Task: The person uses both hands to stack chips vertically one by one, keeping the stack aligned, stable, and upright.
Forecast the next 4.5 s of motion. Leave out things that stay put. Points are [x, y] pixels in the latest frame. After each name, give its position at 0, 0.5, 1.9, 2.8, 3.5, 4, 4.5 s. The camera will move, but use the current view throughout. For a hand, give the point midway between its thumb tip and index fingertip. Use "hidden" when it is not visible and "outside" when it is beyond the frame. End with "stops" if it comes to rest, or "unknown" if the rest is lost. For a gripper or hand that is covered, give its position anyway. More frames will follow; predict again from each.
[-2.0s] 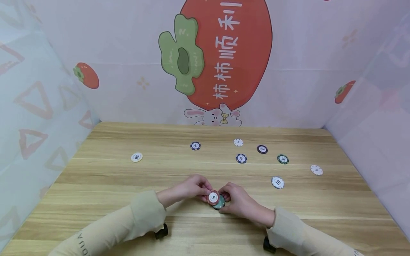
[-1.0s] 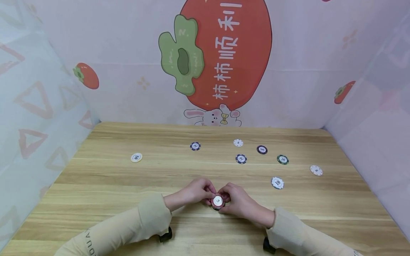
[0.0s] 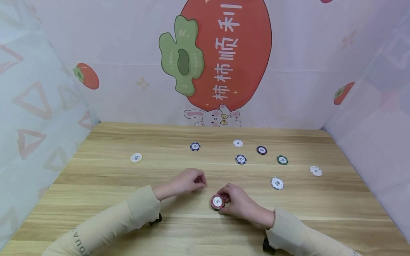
dark blue poker chip marked 10: [195, 146] [195, 146] [197, 148] [197, 150] [195, 151] [193, 153] [192, 159]
left hand: [202, 187] [193, 175] [196, 149] [194, 152] [193, 151] [190, 152] [189, 159]

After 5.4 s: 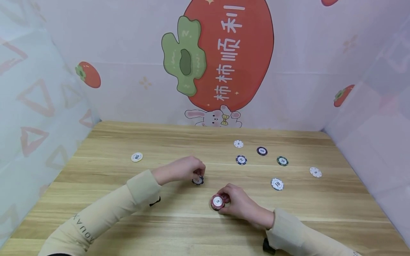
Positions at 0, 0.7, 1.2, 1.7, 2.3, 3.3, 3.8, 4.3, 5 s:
dark blue poker chip marked 10: [198, 180] [201, 189] [209, 194] [214, 197] [217, 201] stops
left hand: [196, 179] [200, 186] [205, 191] [209, 194] [212, 197] [210, 195] [196, 183] [179, 169] [162, 156]

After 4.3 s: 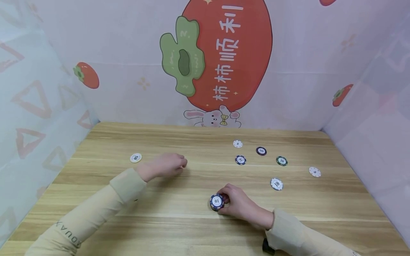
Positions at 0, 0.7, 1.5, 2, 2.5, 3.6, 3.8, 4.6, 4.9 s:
cream poker chip marked 50: [135, 158] [135, 158] [135, 158] [137, 157] [138, 157] [138, 160] [139, 161] [161, 167] [165, 171]
left hand: [178, 169] [161, 156] [139, 152] [136, 155] [135, 155] [134, 156] [135, 156] [152, 164] [157, 167]

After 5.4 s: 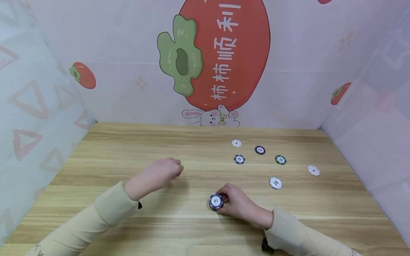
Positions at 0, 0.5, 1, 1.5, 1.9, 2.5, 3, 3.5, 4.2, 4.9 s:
cream poker chip marked 50: [173, 179] [184, 187] [195, 193] [205, 194] [210, 196] [216, 200] stops
left hand: [167, 177] [182, 188] [193, 190] [200, 190] [205, 194] [210, 197] [211, 198] [210, 208] stops

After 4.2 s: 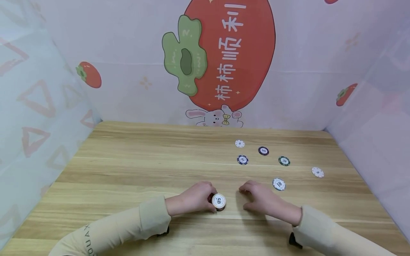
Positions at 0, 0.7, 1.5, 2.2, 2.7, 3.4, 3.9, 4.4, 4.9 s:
pale blue poker chip marked 10: [279, 184] [278, 185] [277, 185] [274, 189] [264, 190] [242, 191] [233, 197] [226, 199] [221, 200]
right hand: [239, 199] [262, 186] [273, 186] [269, 187] [261, 188] [241, 188] [232, 193] [226, 196] [221, 197]

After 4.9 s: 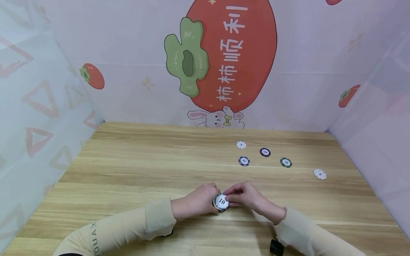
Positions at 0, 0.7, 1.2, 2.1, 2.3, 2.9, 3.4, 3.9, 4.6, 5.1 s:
dark blue poker chip marked 10: [244, 161] [244, 161] [244, 161] hidden hidden [242, 164] [244, 166] [243, 172] [236, 185] [230, 192]
right hand: [222, 198] [221, 199] [222, 191] [232, 167] [234, 164] [239, 163] [240, 165] [238, 171] [233, 181] [228, 189]

